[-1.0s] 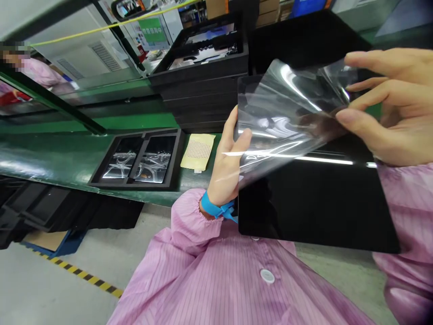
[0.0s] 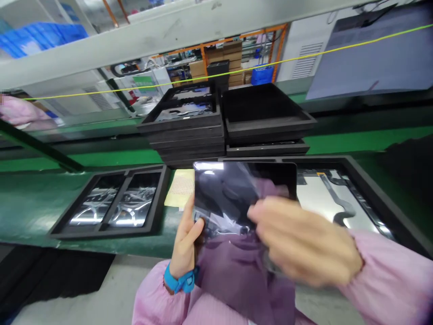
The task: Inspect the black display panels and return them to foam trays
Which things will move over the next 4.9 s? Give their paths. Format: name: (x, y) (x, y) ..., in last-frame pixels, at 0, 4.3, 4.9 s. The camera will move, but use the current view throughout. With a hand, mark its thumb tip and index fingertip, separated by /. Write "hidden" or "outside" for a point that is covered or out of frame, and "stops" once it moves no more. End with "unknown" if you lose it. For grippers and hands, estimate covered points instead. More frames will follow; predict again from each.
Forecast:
black display panel with clear film: (245, 233) (137, 196) (137, 196)
left hand: (202, 216)/(191, 192) (211, 171)/(221, 157) (220, 178)/(224, 163)
right hand: (268, 244)/(256, 240) (288, 133)/(303, 156) (287, 128)/(302, 148)

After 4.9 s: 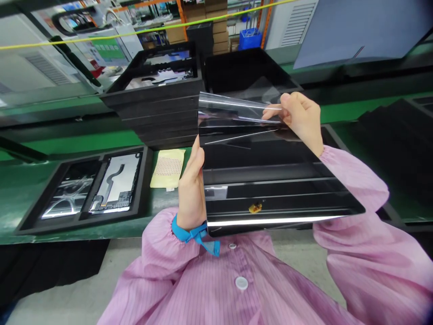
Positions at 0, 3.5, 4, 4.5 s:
black display panel with clear film: (267, 172) (61, 120) stops
black two-slot foam tray: (90, 189) (80, 187) (74, 170) (95, 121)
left hand: (202, 148)/(206, 133) (103, 189)/(93, 186) (111, 196)/(106, 197) (128, 133)/(124, 132)

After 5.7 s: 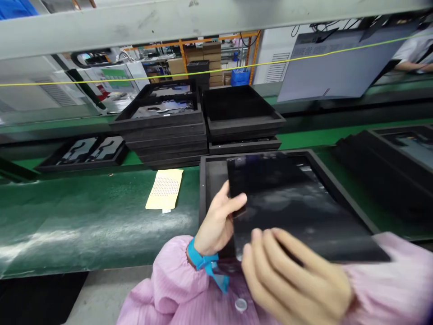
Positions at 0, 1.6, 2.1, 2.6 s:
black display panel with clear film: (294, 208) (253, 198) (234, 213) (241, 190)
left hand: (247, 194)/(247, 176) (215, 217)/(203, 173) (191, 218)/(180, 179) unknown

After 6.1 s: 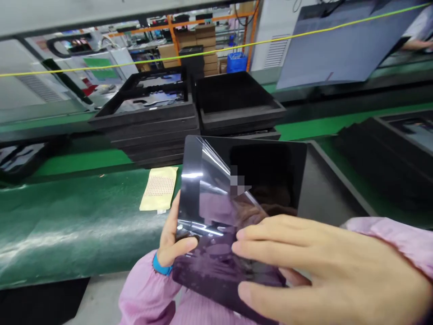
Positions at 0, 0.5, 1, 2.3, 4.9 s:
black display panel with clear film: (240, 221) (230, 211) (243, 193) (317, 197) (103, 214)
black two-slot foam tray: (298, 194) (298, 194) hidden (275, 201) (75, 217)
left hand: (196, 233)/(182, 191) (177, 202)/(177, 180) (196, 176)/(198, 159) (212, 223)/(195, 193) (214, 233)/(206, 178)
right hand: (294, 310)/(246, 298) (263, 219)/(275, 220) (271, 131)/(284, 150) (324, 161)/(328, 168) unknown

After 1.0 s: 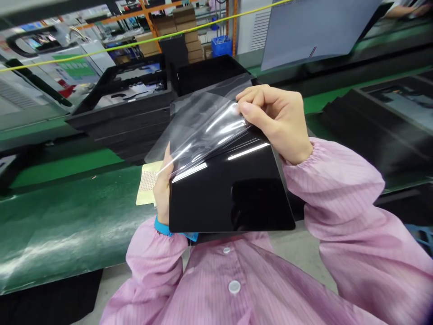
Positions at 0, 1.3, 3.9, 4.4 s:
black display panel with clear film: (227, 172) (295, 167) (93, 209) (93, 209)
black display panel with clear film: hidden hidden (233, 200) (229, 189)
black two-slot foam tray: hidden (260, 177) (63, 214) (63, 214)
left hand: (179, 161)/(179, 145) (205, 206)/(187, 181) (199, 209)/(191, 163) (194, 194)/(186, 163)
right hand: (241, 106)/(256, 123) (306, 136)/(311, 143) unknown

